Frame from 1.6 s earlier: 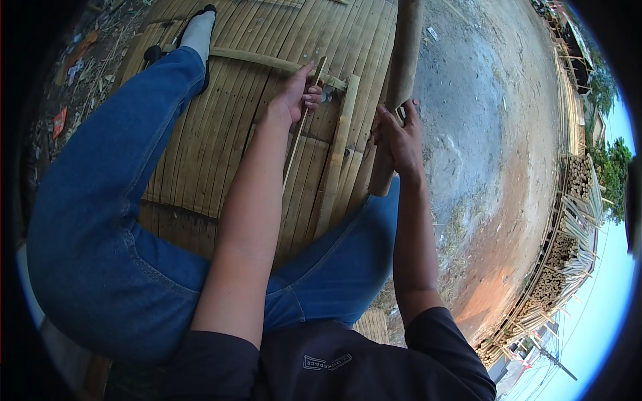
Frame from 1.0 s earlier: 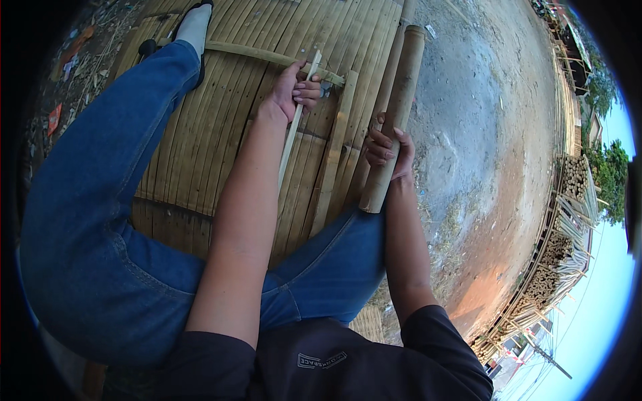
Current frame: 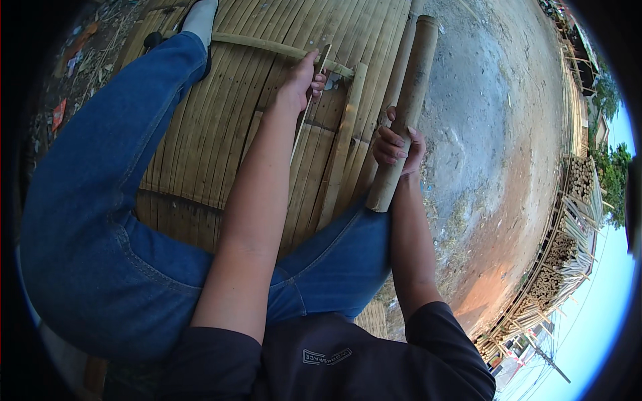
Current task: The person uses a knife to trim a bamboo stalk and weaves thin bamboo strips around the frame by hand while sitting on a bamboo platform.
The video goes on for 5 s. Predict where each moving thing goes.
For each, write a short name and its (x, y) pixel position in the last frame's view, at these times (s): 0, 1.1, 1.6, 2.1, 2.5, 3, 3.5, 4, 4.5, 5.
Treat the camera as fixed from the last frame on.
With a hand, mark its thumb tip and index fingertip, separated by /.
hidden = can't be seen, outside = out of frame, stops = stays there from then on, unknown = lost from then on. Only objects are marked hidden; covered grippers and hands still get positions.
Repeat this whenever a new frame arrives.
thick bamboo tube with a notch: (407, 108) (406, 109) (405, 109) (400, 92) (382, 89) (390, 94) (384, 94) (384, 96) (383, 97) (380, 92)
left hand: (316, 50)/(324, 69) (321, 49)/(323, 62) (321, 49)/(321, 62) (332, 56)/(337, 68) (321, 62)/(327, 73) (320, 62)/(323, 75) stops
right hand: (414, 128)/(394, 116) (410, 124)/(393, 114) (410, 123)/(393, 113) (382, 108)/(386, 105) (363, 110)/(381, 108) (372, 109)/(383, 109) (366, 111)/(379, 109) (365, 112)/(379, 108) (365, 111)/(384, 105) (362, 110)/(378, 104)

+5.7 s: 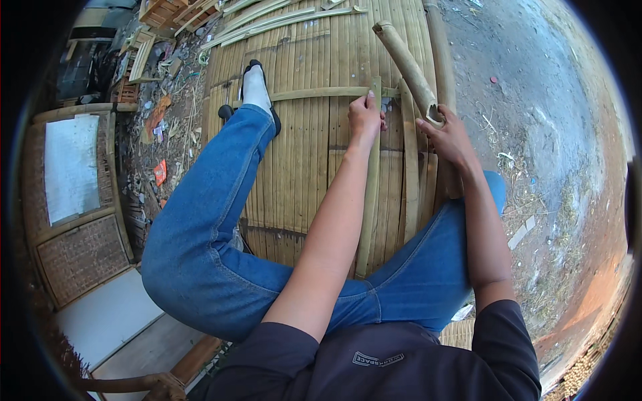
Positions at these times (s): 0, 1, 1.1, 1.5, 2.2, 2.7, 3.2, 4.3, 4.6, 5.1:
thick bamboo tube with a notch: (425, 100) (425, 98) (425, 99) (428, 101) (431, 102) (432, 103) (410, 108) (430, 79) (416, 104) (411, 113)
thin greenish bamboo strip: (373, 172) (344, 168) (343, 169) (354, 171) (359, 170) (373, 170) (383, 166) (386, 157) stops
left hand: (370, 90)/(380, 104) (358, 88)/(365, 103) (357, 88)/(364, 103) (361, 88)/(369, 100) (373, 96)/(381, 104) (380, 96)/(387, 103) (384, 92)/(392, 101) (385, 93)/(393, 105) stops
right hand: (417, 120)/(434, 108) (415, 115)/(431, 104) (414, 115)/(431, 102) (415, 117)/(431, 107) (416, 116)/(436, 106) (419, 119)/(439, 109) (408, 124)/(427, 109) (414, 104)/(439, 95) (415, 115)/(437, 102) (411, 134)/(428, 118)

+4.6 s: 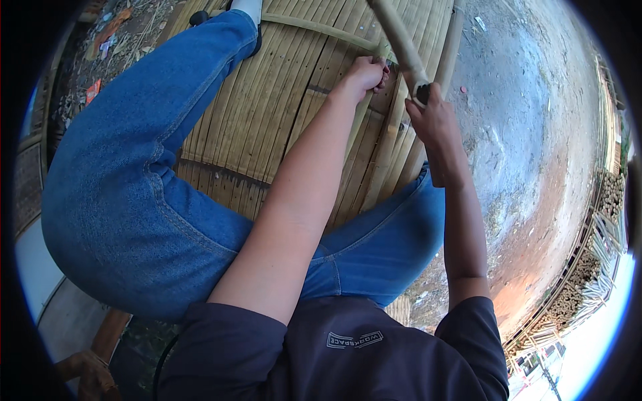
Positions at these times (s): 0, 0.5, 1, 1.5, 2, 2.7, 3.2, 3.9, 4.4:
thick bamboo tube with a notch: (416, 78) (406, 83) (428, 72) (455, 59) (500, 77) (466, 77) (445, 79) (424, 83) (469, 77)
right hand: (413, 87)/(436, 84) (399, 103)/(420, 95) (413, 89)/(435, 89) (430, 74)/(451, 71) (459, 82)/(477, 71) (449, 93)/(461, 82) (442, 95)/(454, 79) (433, 94)/(445, 79) (446, 94)/(461, 81)

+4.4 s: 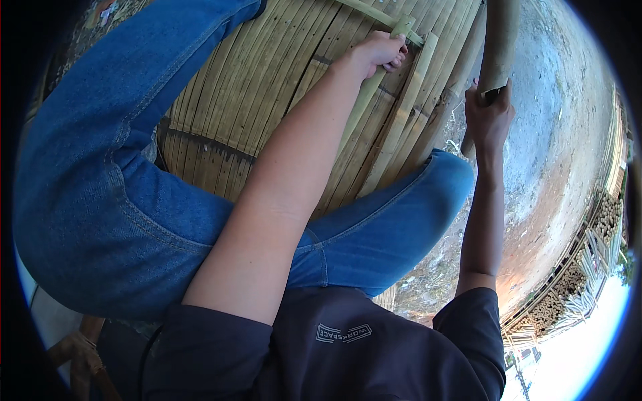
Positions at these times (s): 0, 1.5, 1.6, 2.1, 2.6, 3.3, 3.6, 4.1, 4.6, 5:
thick bamboo tube with a notch: (494, 76) (440, 75) (470, 62) (467, 59) (471, 83) (480, 88) (418, 69) (435, 73) (448, 82) (524, 71)
thin greenish bamboo strip: (362, 100) (353, 106) (352, 102) (356, 103) (361, 102) (361, 85) (360, 90) (370, 88) (376, 93) (365, 105)
left hand: (403, 36)/(403, 51) (399, 38)/(399, 52) (397, 37)/(398, 51) (398, 37)/(398, 52) (402, 40)/(398, 57) (360, 109)/(351, 79) (355, 115)/(351, 81) (356, 117)/(353, 83) (367, 121)/(359, 91) (364, 124)/(359, 94)
right hand: (466, 89)/(484, 78) (448, 88)/(460, 74) (456, 83)/(471, 71) (455, 79)/(470, 69) (456, 99)/(472, 92) (463, 108)/(487, 97) (409, 91)/(433, 75) (421, 94)/(445, 81) (454, 104)/(478, 94) (494, 85)/(509, 82)

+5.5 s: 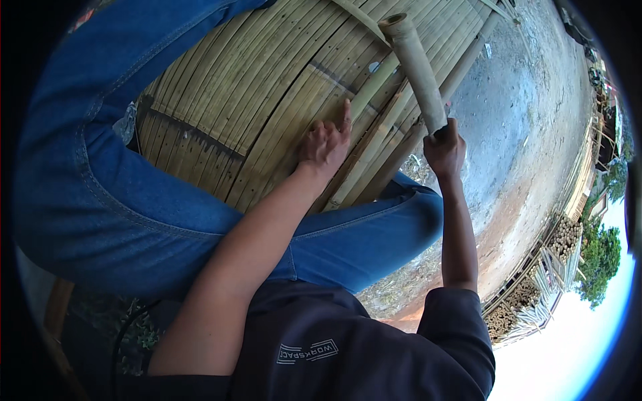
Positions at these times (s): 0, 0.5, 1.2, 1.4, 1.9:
right hand: (433, 132)/(446, 121) (430, 136)/(441, 120) (462, 133)/(468, 132) (442, 135)/(446, 133) (444, 130)/(451, 125)

